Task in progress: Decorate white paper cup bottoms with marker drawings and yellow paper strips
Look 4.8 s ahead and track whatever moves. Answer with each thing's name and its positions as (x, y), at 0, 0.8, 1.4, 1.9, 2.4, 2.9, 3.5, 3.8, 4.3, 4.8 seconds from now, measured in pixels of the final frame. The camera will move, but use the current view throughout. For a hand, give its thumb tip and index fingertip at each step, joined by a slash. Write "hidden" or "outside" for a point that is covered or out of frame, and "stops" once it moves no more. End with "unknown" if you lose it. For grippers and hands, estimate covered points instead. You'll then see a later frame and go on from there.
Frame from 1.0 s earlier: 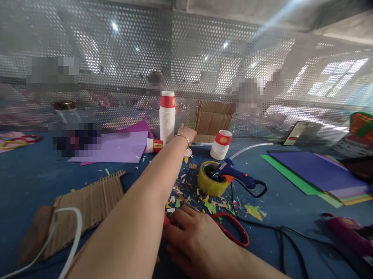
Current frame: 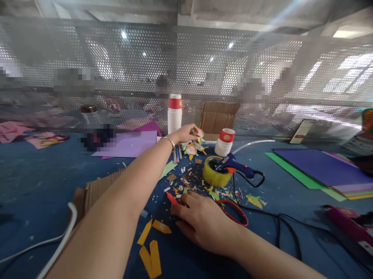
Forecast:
light green paper strip: (169, 168) (169, 168) (169, 168) (169, 168) (169, 168) (169, 168) (158, 183) (155, 182) (150, 178) (151, 182)
decorated cup bottom with yellow strips: (199, 134) (202, 147) (206, 139) (195, 142) stops
left hand: (200, 137)/(199, 133) (204, 148)/(204, 142) (205, 140)/(205, 140) (191, 129)/(191, 127) (166, 166)/(169, 165) (141, 182)/(145, 182) (153, 185)/(150, 180) (150, 183)/(146, 182) (150, 177)/(149, 173) (168, 142)/(165, 139)
right hand: (179, 222)/(173, 215) (179, 223)/(177, 217) (179, 222)/(175, 214) (179, 223)/(175, 215) (182, 225)/(175, 216) (178, 230)/(174, 215) stops

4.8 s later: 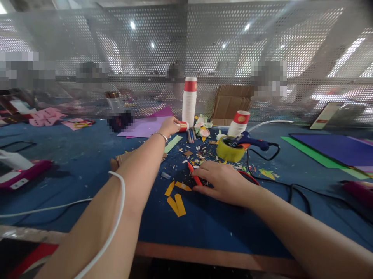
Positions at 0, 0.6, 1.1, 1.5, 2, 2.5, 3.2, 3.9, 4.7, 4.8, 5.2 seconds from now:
red and white paper cup: (182, 126) (184, 126) (199, 140) (204, 149) (212, 142) (209, 146) (189, 133) (187, 132) (199, 146) (200, 149) (203, 150)
shortened red and white paper cup: hidden hidden hidden hidden (177, 150) (164, 144) stops
small metal scissors: hidden hidden hidden hidden hidden hidden (210, 183) (218, 172) (222, 148) (221, 146) (224, 143)
left hand: (182, 122)/(180, 120) (183, 120)/(178, 119) (190, 139)/(186, 131) (193, 141)/(190, 138) (172, 140)/(172, 136) (160, 135)/(162, 133) (186, 131)/(178, 128) (189, 135)/(181, 130) (205, 161)/(194, 136) (207, 163)/(196, 138) (205, 163)/(203, 140)
right hand: (195, 186)/(192, 176) (200, 176)/(200, 174) (209, 154)/(210, 139) (206, 155)/(208, 141) (214, 149)/(217, 135) (211, 152)/(214, 138) (207, 188)/(217, 187) (220, 169)/(229, 173) (220, 147)/(224, 148) (218, 146)/(224, 148) (216, 149)/(224, 153)

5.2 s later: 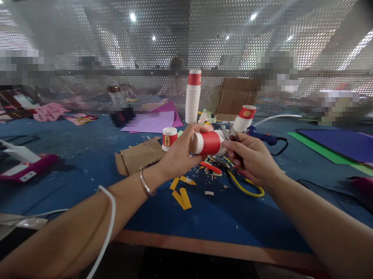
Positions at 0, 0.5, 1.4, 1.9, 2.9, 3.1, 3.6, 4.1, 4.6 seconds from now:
red and white paper cup: (209, 143) (212, 142) (210, 127) (210, 126) (207, 124) (206, 123) (207, 122) (209, 127) (214, 129)
small metal scissors: (231, 136) (236, 134) (218, 146) (216, 148) (214, 147) (214, 147) (214, 147) (213, 148) (218, 149)
left hand: (211, 157)/(209, 133) (205, 140)/(204, 142) (211, 144)/(198, 126) (209, 140)/(195, 126) (208, 139)/(191, 128) (207, 139)/(190, 128) (207, 139)/(188, 127) (208, 145)/(196, 133) (215, 149)/(199, 135)
right hand: (222, 142)/(231, 146) (223, 142)/(232, 148) (221, 140)/(215, 156) (217, 140)/(215, 158) (217, 140)/(215, 159) (217, 141)/(216, 160) (217, 140)/(217, 160) (215, 140)/(215, 160) (219, 136)/(216, 156)

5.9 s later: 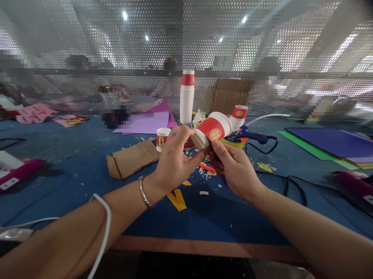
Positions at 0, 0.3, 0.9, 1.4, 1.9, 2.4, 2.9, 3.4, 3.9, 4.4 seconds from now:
left hand: (204, 150)/(201, 138) (204, 150)/(202, 138) (200, 149)/(202, 141) (201, 137)/(196, 135) (209, 146)/(199, 136) (207, 152)/(201, 138) (210, 143)/(195, 134) (210, 152)/(200, 138) stops

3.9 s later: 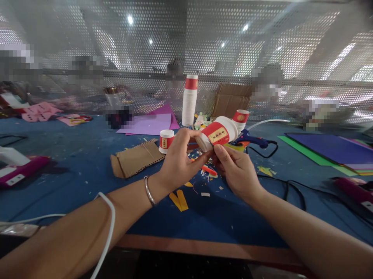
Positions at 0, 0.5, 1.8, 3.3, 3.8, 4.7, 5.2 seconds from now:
left hand: (211, 154)/(202, 136) (214, 153)/(204, 140) (214, 147)/(205, 133) (214, 153)/(205, 141) (210, 157)/(207, 140) (211, 158)/(207, 140) (215, 145)/(205, 137)

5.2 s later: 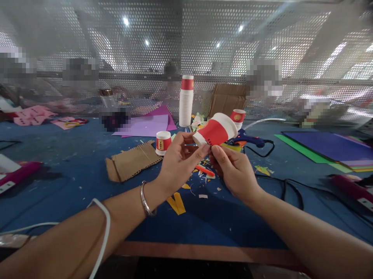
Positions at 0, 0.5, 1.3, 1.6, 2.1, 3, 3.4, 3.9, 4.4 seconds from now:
left hand: (211, 146)/(201, 138) (212, 159)/(205, 140) (210, 150)/(201, 139) (208, 150)/(200, 139) (208, 149)/(196, 136) (210, 154)/(198, 136) (211, 149)/(198, 139) (210, 152)/(199, 140) (209, 154)/(200, 141)

